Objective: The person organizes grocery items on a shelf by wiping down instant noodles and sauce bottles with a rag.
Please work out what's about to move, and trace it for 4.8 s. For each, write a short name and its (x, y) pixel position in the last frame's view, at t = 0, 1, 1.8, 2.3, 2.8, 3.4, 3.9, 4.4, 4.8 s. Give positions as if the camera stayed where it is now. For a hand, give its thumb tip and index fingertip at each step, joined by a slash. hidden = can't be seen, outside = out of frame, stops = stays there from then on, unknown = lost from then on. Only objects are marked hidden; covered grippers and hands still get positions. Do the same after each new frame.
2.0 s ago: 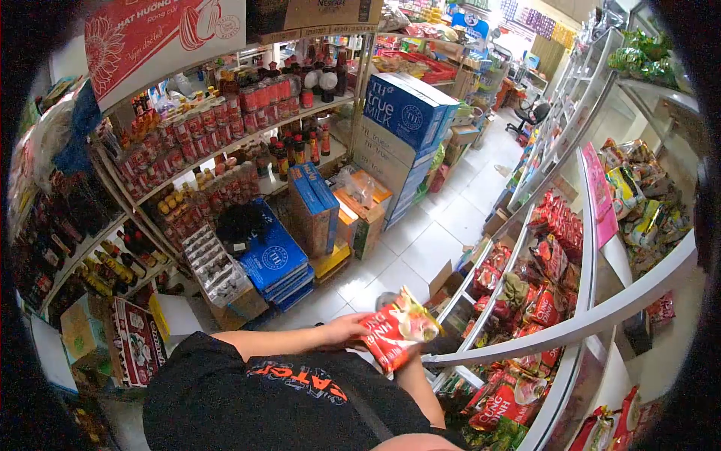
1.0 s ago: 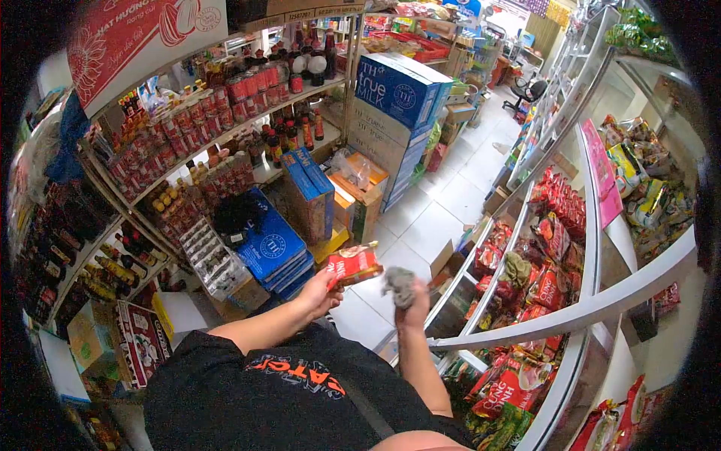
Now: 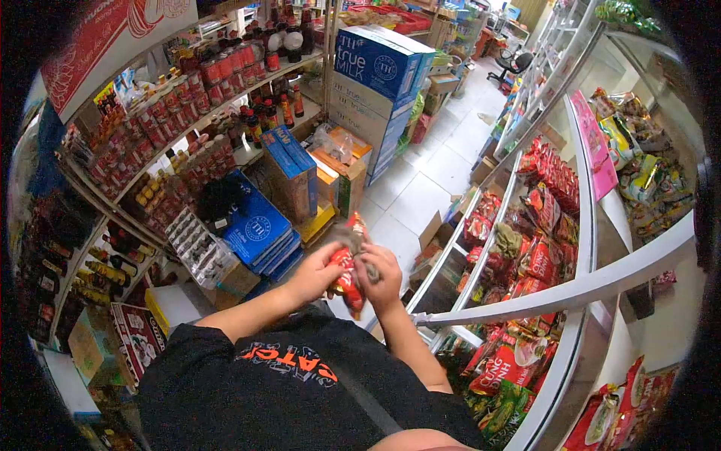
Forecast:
red Cung Dinh noodle packet: (347, 274) (383, 261) (391, 281) (363, 272) (392, 266) (372, 265) (373, 263) (365, 263) (361, 263)
grey rag: (351, 246) (345, 273) (338, 271) (335, 266) (306, 232) (331, 238) (328, 250) (323, 254) (320, 256)
left hand: (341, 267)/(346, 245) (335, 289)/(339, 240) (337, 286)/(345, 259) (348, 280)/(341, 254) (303, 231)/(312, 223) (332, 240)/(349, 232) (351, 273)/(352, 253) (346, 272)/(349, 260) (344, 272)/(346, 262)
right hand: (360, 263)/(363, 253) (341, 272)/(346, 261) (337, 293)/(362, 238) (364, 278)/(360, 260) (398, 273)/(406, 256) (382, 266)/(392, 248) (427, 284)/(461, 250) (415, 279)/(440, 244) (407, 275)/(427, 240)

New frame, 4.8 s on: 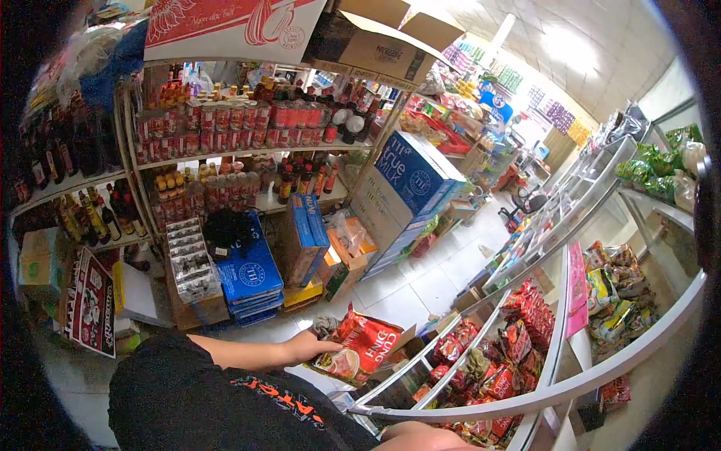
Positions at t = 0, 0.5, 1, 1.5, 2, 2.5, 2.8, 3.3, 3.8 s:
red Cung Dinh noodle packet: (358, 345) (356, 346) (358, 347) (361, 350) (361, 350) (372, 340) (376, 335) (368, 353) (367, 326)
grey rag: (324, 327) (323, 327) (325, 327) (328, 329) (331, 328) (337, 319) (342, 304) (358, 321) (373, 335)
left hand: (341, 348)/(344, 340) (339, 349)/(341, 340) (341, 349)/(340, 340) (343, 351)/(343, 341) (347, 351)/(349, 342) (352, 343)/(353, 334) (349, 335)/(354, 341) (361, 338)/(352, 305) (357, 332)/(360, 310)
right hand: (417, 361)/(441, 339) (411, 360)/(431, 339) (409, 364)/(427, 342) (410, 367)/(426, 346) (418, 377)/(431, 359) (429, 376)/(437, 361) (420, 343)/(426, 330) (391, 341)/(391, 331) (376, 344)/(383, 330)

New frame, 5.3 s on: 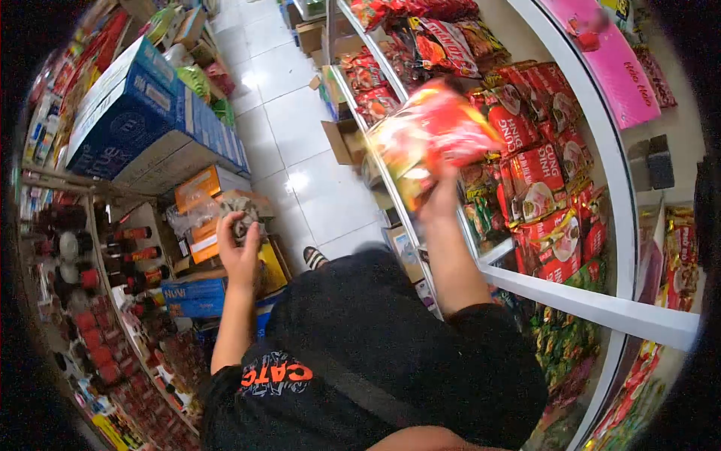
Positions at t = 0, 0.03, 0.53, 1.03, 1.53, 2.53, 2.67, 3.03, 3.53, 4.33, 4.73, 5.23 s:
red Cung Dinh noodle packet: (434, 141) (454, 135) (488, 101) (472, 90) stops
grey rag: (239, 214) (238, 210) (291, 110) (281, 79) (236, 84) hidden hidden hidden (270, 78) (251, 72) (257, 40) (252, 64)
Omachi Than Ot noodle packet: (443, 47) (443, 47) (443, 47) (443, 47) (424, 36) (284, 41) (286, 46) (256, 65) (226, 118) (259, 100) (268, 94) (288, 99)
left hand: (254, 226)/(242, 215) (250, 219)/(239, 209) (294, 112)/(290, 106) (282, 81)/(283, 75) (236, 82)/(242, 80) (252, 58)/(265, 55) (257, 65)/(267, 61) (220, 85)/(226, 77) (206, 153)/(220, 137) (250, 117)/(254, 109) (267, 108)/(259, 104) (282, 112)/(271, 105)
right hand: (438, 160)/(422, 145) (461, 153)/(443, 138) (514, 116)/(488, 104) (442, 64)/(438, 80) (420, 62)/(429, 60) (292, 63)/(288, 67) (296, 44)/(280, 56) (316, 38)/(305, 43) (283, 76)/(269, 71) (264, 83)/(251, 68) (267, 43)/(258, 33) (267, 66)/(258, 54)

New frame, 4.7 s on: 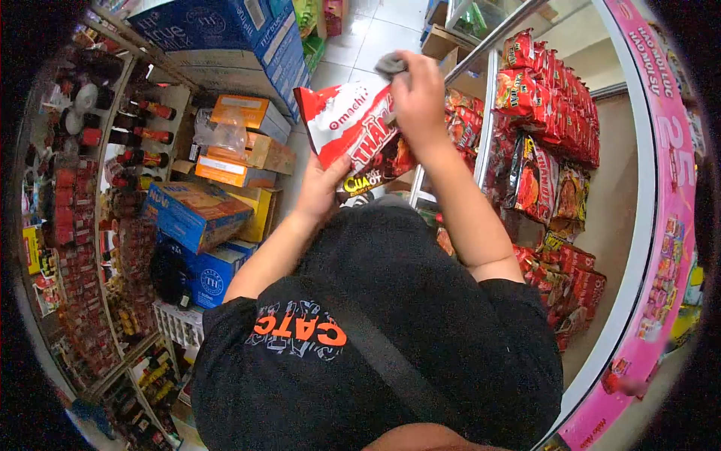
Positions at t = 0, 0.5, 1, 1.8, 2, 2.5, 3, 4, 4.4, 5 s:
grey rag: (391, 64) (365, 97) (322, 157) (348, 112) (304, 150) (312, 170) (327, 153) (435, 85) (403, 90) (365, 98)
Omachi Than Ot noodle packet: (358, 135) (384, 154) (367, 131) (335, 136) (272, 162) (284, 163) (314, 160) (389, 90) (375, 93) (425, 128)
left hand: (346, 154)/(342, 131) (358, 162)/(353, 140) (327, 157)/(318, 140) (308, 152)/(323, 134) (299, 151)/(318, 139) (310, 151)/(333, 143) (325, 146)/(347, 142) (382, 102)/(401, 111) (354, 80)/(364, 89) (369, 110)/(357, 120)
right hand: (399, 78)/(398, 58) (379, 110)/(379, 90) (332, 161)/(327, 148) (348, 124)/(342, 111) (308, 166)/(311, 143) (320, 189)/(319, 165) (334, 174)/(336, 149) (428, 101)/(438, 92) (447, 125)/(429, 105) (432, 162)/(449, 160)

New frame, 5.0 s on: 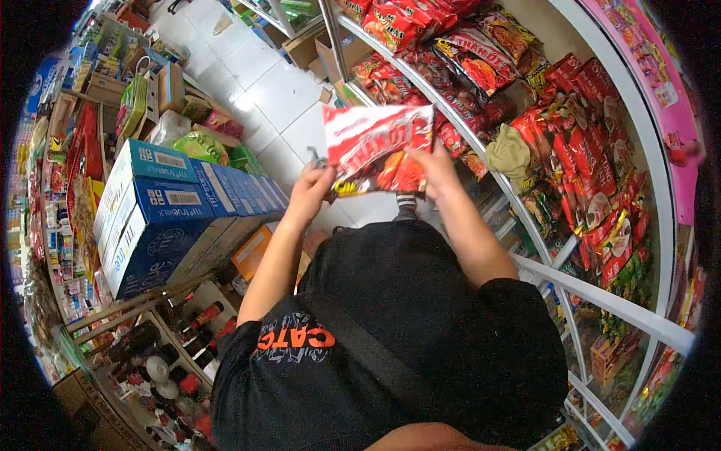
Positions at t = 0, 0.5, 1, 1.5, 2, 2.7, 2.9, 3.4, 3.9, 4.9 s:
grey rag: (319, 167) (350, 178) (371, 171) (417, 115) (415, 113) (327, 173) (322, 178) (336, 169) (360, 122) (300, 155)
Omachi Than Ot noodle packet: (379, 150) (374, 119) (393, 112) (466, 55) (477, 59) (469, 70) (466, 86) (475, 62) stops
Omachi Than Ot noodle packet: (475, 60) (475, 60) (477, 57) (502, 117) (469, 138) (296, 160) (289, 162) (295, 156) (295, 141) (332, 142)
left hand: (331, 171)/(333, 184) (336, 153)/(349, 153) (355, 140)/(365, 146) (428, 80)/(441, 98) (409, 89)/(422, 105) (282, 186)/(299, 179) (275, 188)/(292, 183) (280, 186)/(300, 175) (278, 181)/(294, 168) (328, 188)/(323, 170)
right hand: (407, 148)/(414, 130) (412, 128)/(413, 112) (489, 83)/(491, 70) (570, 144)/(560, 115) (520, 143)/(507, 126) (444, 92)/(444, 64) (448, 95)/(447, 72) (397, 101)/(395, 81) (365, 130)/(364, 116) (315, 159)/(300, 153)

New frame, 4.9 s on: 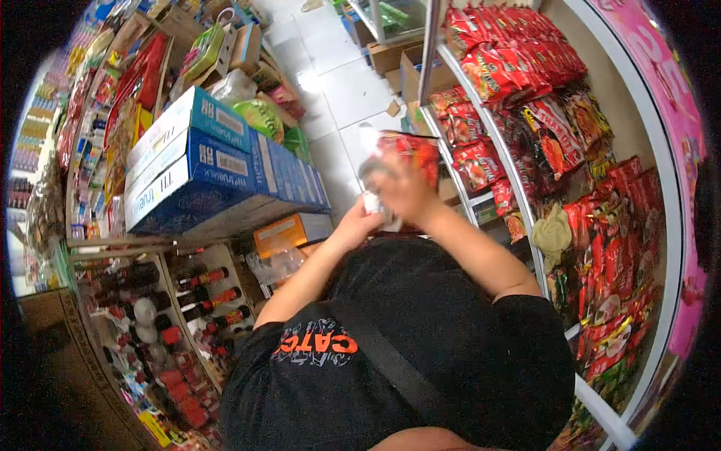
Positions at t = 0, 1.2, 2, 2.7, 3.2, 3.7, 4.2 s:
grey rag: (374, 175) (330, 181) (308, 218) (334, 194) (399, 193) (395, 215) (402, 246)
Omachi Than Ot noodle packet: (403, 169) (325, 216) (285, 237) (323, 216) (366, 224) (380, 242) (402, 256)
left hand: (388, 214)/(386, 194) (320, 240)/(315, 222) (268, 244)/(259, 218) (324, 229)/(314, 205) (367, 236)/(352, 218) (384, 252)/(365, 237) (405, 265)/(395, 249)
right hand: (386, 183)/(376, 173) (337, 191)/(330, 186) (314, 220)/(305, 207) (335, 192)/(339, 171) (398, 188)/(397, 180) (396, 215)/(394, 205) (418, 274)/(395, 244)

